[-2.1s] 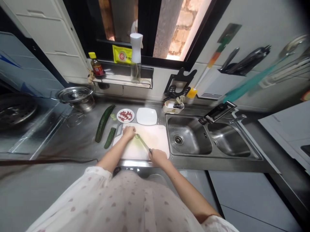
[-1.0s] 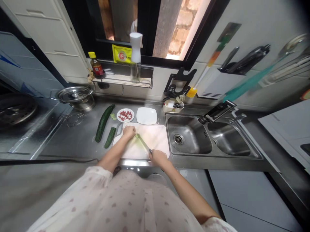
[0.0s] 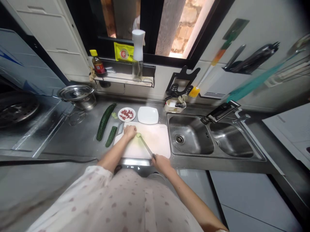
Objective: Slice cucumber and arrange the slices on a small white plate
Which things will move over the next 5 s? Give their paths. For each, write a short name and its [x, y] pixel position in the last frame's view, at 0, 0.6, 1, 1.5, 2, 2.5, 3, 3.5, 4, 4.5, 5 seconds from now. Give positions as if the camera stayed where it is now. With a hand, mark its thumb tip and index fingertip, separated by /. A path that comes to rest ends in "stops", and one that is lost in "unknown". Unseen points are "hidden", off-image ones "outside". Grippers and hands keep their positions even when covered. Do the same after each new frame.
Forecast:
kitchen cleaver with black handle: [148, 148] [148, 147] [149, 149] [150, 153] [149, 152] [149, 149] [165, 142] [165, 139] [165, 137] stops
thin cucumber slice: [139, 135] [139, 135] [139, 135] [139, 136] [127, 142] stops
left hand: [136, 132]/[136, 131] [138, 135]/[138, 134] [138, 134]/[137, 133] [138, 135]/[136, 135] [127, 142]/[125, 141] [123, 141]/[123, 141] [123, 142]/[123, 141] [123, 142]/[124, 140] [133, 131]/[133, 129] [139, 123]/[137, 122] [140, 122]/[140, 123]
right hand: [153, 158]/[154, 158] [152, 155]/[153, 156] [152, 157]/[153, 157] [155, 160]/[156, 160] [155, 160]/[156, 161] [155, 157]/[157, 158] [166, 145]/[167, 150] [165, 145]/[166, 147] [165, 147]/[168, 147] [162, 126]/[163, 126] [156, 123]/[157, 122]

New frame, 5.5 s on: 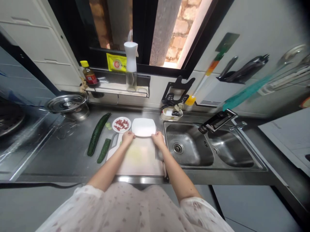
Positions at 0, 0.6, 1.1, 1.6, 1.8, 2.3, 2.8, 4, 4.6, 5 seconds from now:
white square plate: [144, 128] [141, 144] [140, 148] stops
thin cucumber slice: [121, 152] [121, 152] [121, 152] [121, 152] [121, 152] [121, 152] [121, 152] [126, 154] [133, 151] [135, 152]
left hand: [133, 134]/[134, 135] [129, 155]/[129, 155] [128, 159]/[128, 159] [127, 160]/[127, 161] [128, 160]/[127, 161] [127, 160]/[127, 160] [123, 160]/[122, 160] [125, 154]/[123, 154] [133, 152]/[131, 151] [134, 149]/[134, 150]
right hand: [153, 134]/[154, 133] [152, 154]/[154, 154] [151, 158]/[153, 158] [151, 160]/[152, 159] [151, 160]/[152, 159] [150, 161]/[152, 159] [150, 159]/[153, 158] [147, 156]/[146, 155] [137, 152]/[135, 153] [138, 152]/[136, 152]

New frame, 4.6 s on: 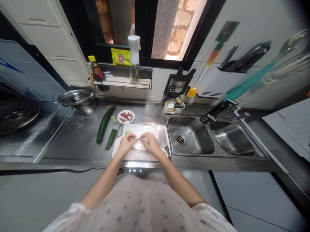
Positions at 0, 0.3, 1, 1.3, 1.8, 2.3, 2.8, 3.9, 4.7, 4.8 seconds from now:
thin cucumber slice: [138, 139] [140, 140] [141, 137] [141, 136] [143, 135] [143, 136] [143, 135] [144, 132] stops
right hand: [142, 138]/[140, 139] [143, 138]/[141, 138] [144, 138]/[143, 139] [144, 138]/[144, 139] [145, 137]/[144, 139] [145, 138]/[144, 137] [145, 139]/[145, 138] [146, 133]/[145, 132] stops

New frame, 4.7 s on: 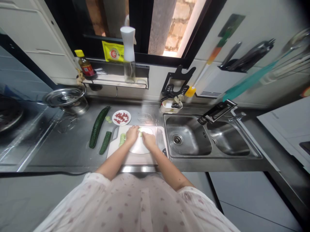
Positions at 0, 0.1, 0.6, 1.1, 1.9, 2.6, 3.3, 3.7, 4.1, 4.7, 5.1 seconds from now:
thin cucumber slice: hidden hidden hidden [121, 144] [121, 144] [122, 144] [131, 142] [133, 140] [134, 141] [134, 139] [132, 137]
left hand: [138, 130]/[139, 128] [138, 130]/[139, 128] [138, 132]/[139, 130] [136, 142]/[137, 139] [119, 148]/[117, 146] [121, 145]/[120, 145] [130, 142]/[127, 141] [130, 139]/[129, 139] [132, 137]/[133, 140] [133, 139]/[132, 134] [133, 139]/[131, 133]
right hand: [143, 135]/[143, 135] [143, 136]/[143, 135] [142, 136]/[143, 136] [140, 141]/[140, 139] [143, 149]/[143, 147] [144, 150]/[144, 147] [134, 140]/[132, 136] [135, 137]/[134, 140] stops

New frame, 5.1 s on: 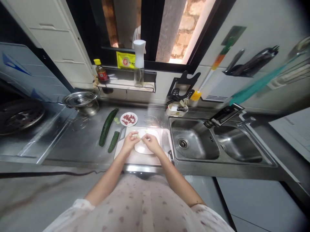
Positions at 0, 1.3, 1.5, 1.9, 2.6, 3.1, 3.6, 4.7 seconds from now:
thin cucumber slice: [139, 137] [144, 136] [145, 136] [148, 136] stops
left hand: [141, 139]/[138, 133] [142, 137]/[140, 135] [143, 136]/[142, 135] [144, 135]/[143, 133] [143, 133]/[143, 132] [144, 134]/[144, 132] [145, 134]/[143, 133] [145, 136]/[147, 137]
right hand: [143, 138]/[142, 140] [148, 137]/[147, 137] [149, 135]/[148, 136] [151, 133]/[149, 133] [150, 133]/[149, 133] [150, 133]/[149, 132] [150, 133]/[150, 132] [152, 133]/[152, 133]

